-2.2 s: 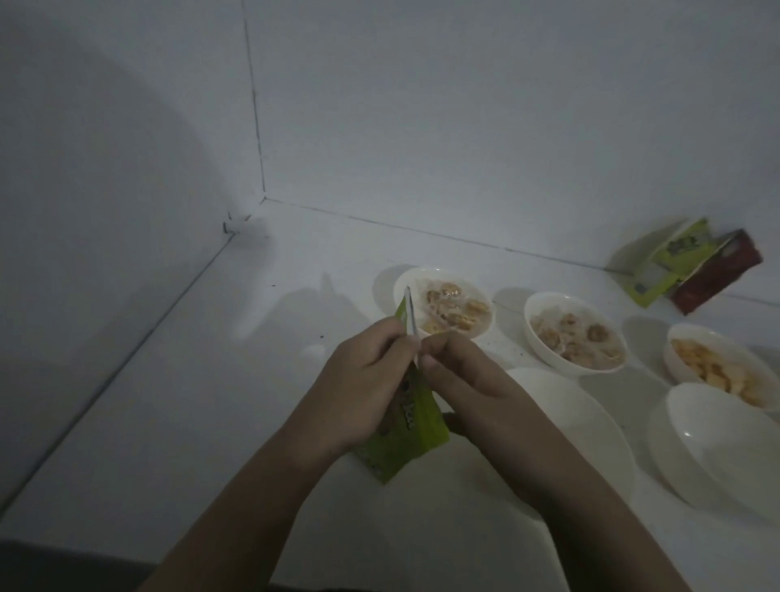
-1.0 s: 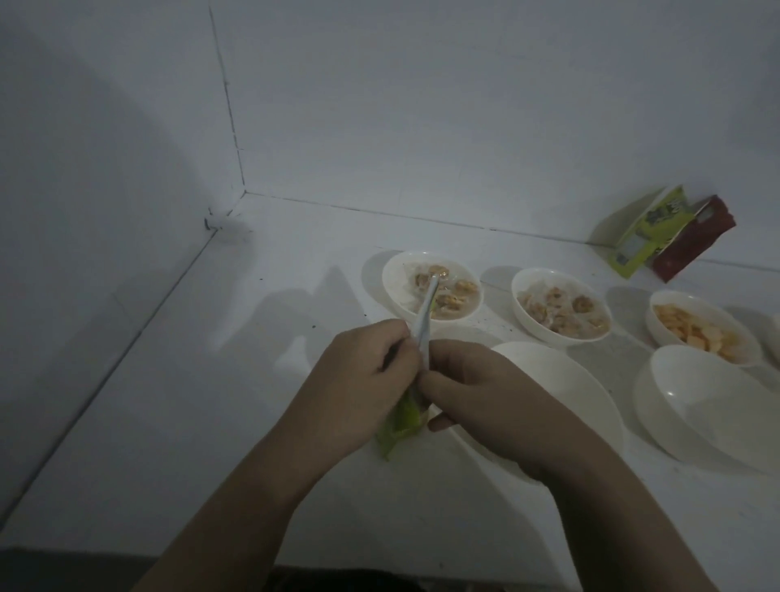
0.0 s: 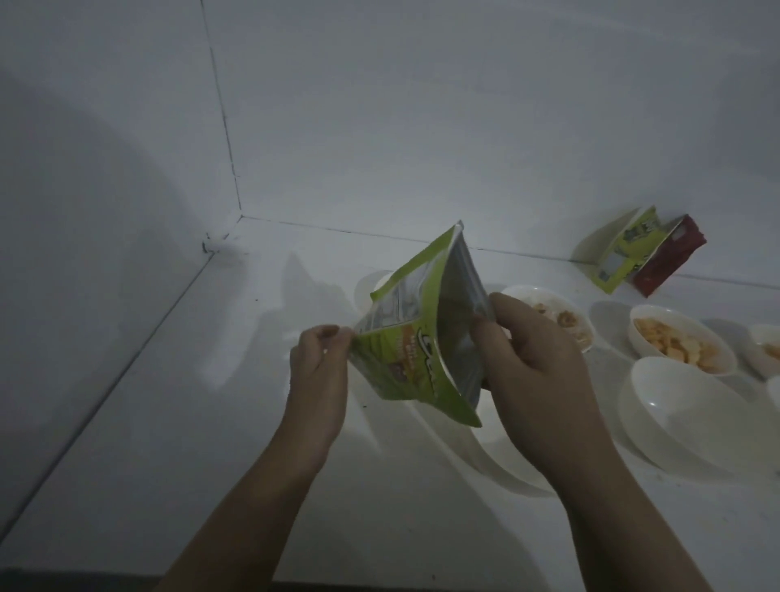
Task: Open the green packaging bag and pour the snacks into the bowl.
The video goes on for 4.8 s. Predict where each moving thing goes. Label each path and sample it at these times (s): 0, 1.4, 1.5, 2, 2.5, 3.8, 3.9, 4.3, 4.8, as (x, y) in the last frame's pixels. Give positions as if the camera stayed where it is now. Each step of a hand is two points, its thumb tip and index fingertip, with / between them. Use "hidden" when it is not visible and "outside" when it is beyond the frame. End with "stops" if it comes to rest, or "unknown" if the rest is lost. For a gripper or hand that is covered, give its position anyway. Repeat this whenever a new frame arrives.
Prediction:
green Deka snack bag: (417, 330) (482, 324) (488, 326) (515, 342) (526, 347) (575, 330) (578, 332) (586, 319) (554, 313)
left hand: (343, 327)/(350, 331) (386, 267)/(401, 295) (398, 267)/(410, 295) (443, 269)/(447, 303) (475, 270)/(468, 303) (546, 314)/(517, 289) (546, 315)/(518, 288) (555, 301)/(527, 281) (523, 275)/(510, 251)
right hand: (479, 317)/(469, 342) (567, 315)/(569, 323) (569, 330)/(572, 332) (576, 365)/(583, 379) (573, 369)/(568, 374) (639, 321)/(623, 290) (634, 320)/(622, 286) (642, 297)/(615, 274) (569, 345)/(559, 329)

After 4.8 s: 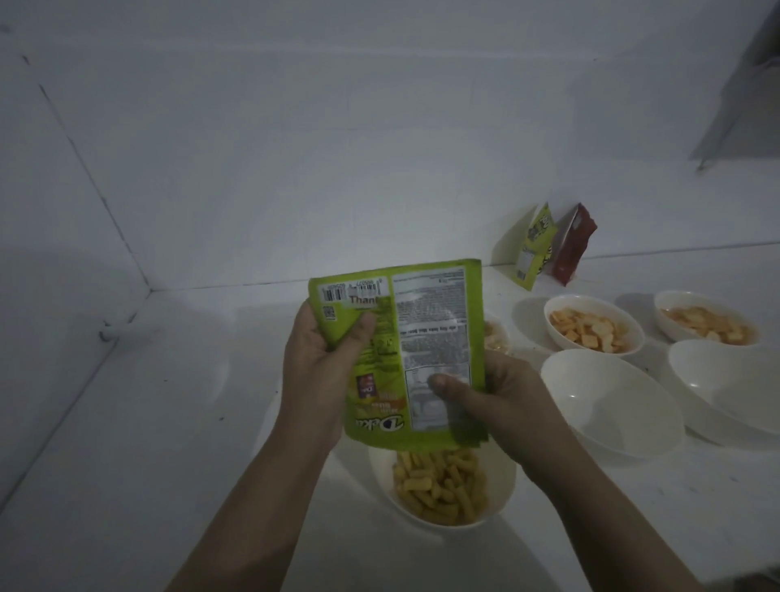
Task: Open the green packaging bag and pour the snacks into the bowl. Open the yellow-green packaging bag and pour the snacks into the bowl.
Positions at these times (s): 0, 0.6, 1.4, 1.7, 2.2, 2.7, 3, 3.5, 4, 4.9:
green Deka snack bag: (405, 354) (468, 306) outside outside outside outside outside outside hidden hidden
left hand: (373, 320)/(361, 297) (404, 307)/(401, 286) outside outside outside outside outside outside outside (536, 201)/(545, 209)
right hand: (436, 377)/(429, 361) (517, 370)/(512, 350) outside outside outside outside outside outside outside (569, 196)/(565, 209)

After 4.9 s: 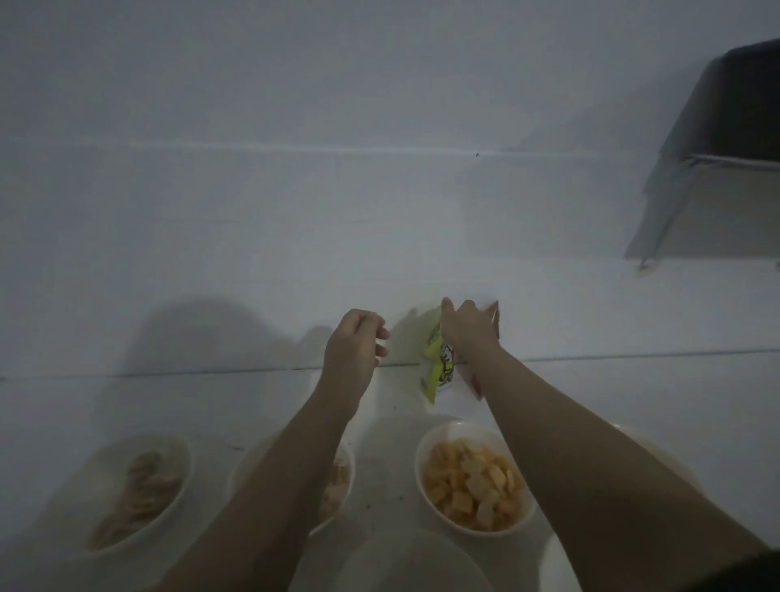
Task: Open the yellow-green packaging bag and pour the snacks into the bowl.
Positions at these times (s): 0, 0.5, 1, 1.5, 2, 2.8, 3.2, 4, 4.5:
yellow-green 360 snack bag: (438, 358) (443, 352) (571, 348) outside outside outside outside outside outside
left hand: (372, 319)/(384, 328) (388, 332)/(400, 338) (529, 349)/(545, 359) outside outside outside outside outside outside
right hand: (450, 303)/(457, 314) (455, 324)/(451, 336) (630, 321)/(639, 361) outside outside outside outside outside outside

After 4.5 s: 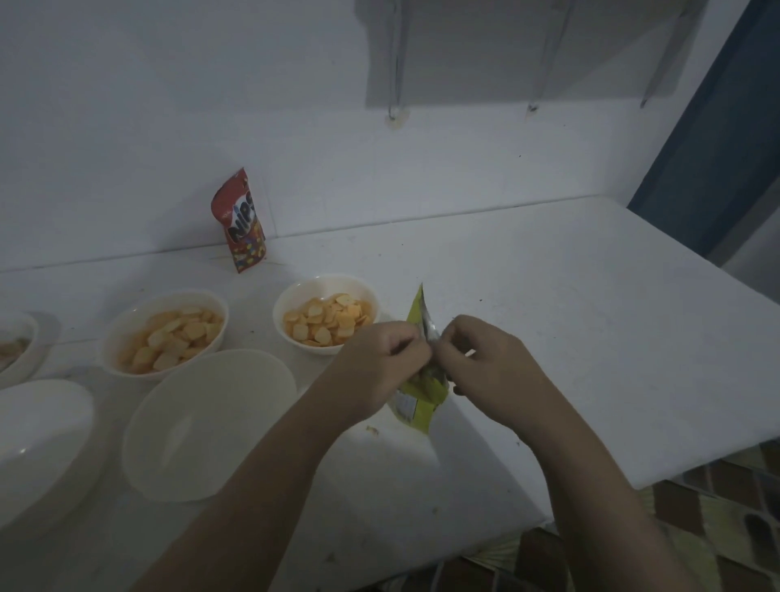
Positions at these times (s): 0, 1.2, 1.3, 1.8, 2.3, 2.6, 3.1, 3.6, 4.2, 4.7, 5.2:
yellow-green 360 snack bag: (420, 372) (202, 288) (112, 297) outside outside outside outside outside outside outside outside
left hand: (429, 347)/(404, 369) (161, 296)/(194, 290) (81, 297)/(128, 299) outside outside outside outside outside outside outside outside
right hand: (432, 339)/(442, 364) (228, 246)/(251, 299) (103, 254)/(134, 305) outside outside outside outside outside outside outside outside

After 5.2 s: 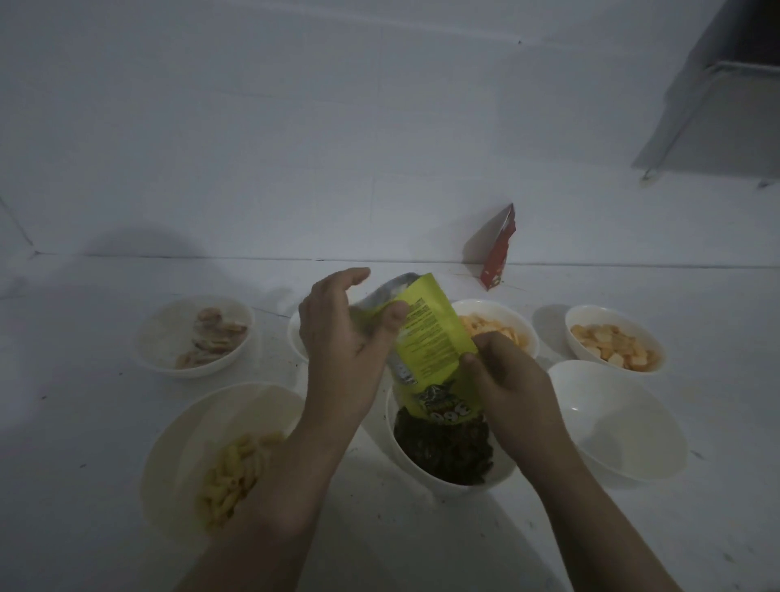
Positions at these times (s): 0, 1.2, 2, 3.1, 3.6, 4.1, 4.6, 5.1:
yellow-green 360 snack bag: (425, 344) (488, 346) (494, 341) (426, 276) (599, 287) outside outside outside
left hand: (402, 301)/(374, 273) (475, 312)/(476, 302) (452, 320)/(460, 309) (352, 252)/(357, 261) (461, 295)/(459, 267) outside outside outside
right hand: (470, 351)/(459, 355) (535, 317)/(527, 288) (543, 305)/(531, 303) (472, 343)/(463, 335) (647, 361)/(659, 340) outside outside outside

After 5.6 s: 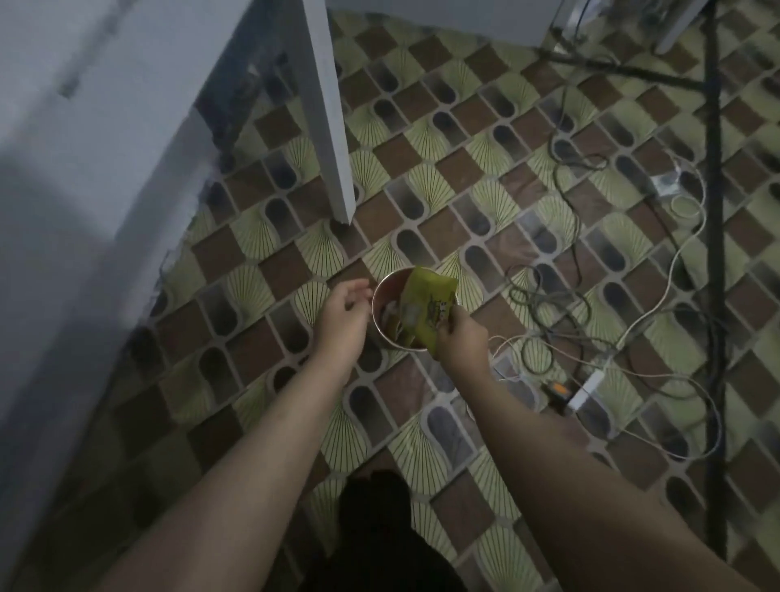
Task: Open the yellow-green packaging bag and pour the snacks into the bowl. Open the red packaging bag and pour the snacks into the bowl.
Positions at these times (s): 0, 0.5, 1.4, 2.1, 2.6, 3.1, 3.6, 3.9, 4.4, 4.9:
yellow-green 360 snack bag: (424, 310) (406, 318) hidden hidden hidden hidden hidden hidden hidden hidden
left hand: (365, 301)/(371, 280) (348, 324)/(352, 308) unknown
right hand: (452, 321)/(446, 321) (408, 322)/(411, 314) unknown

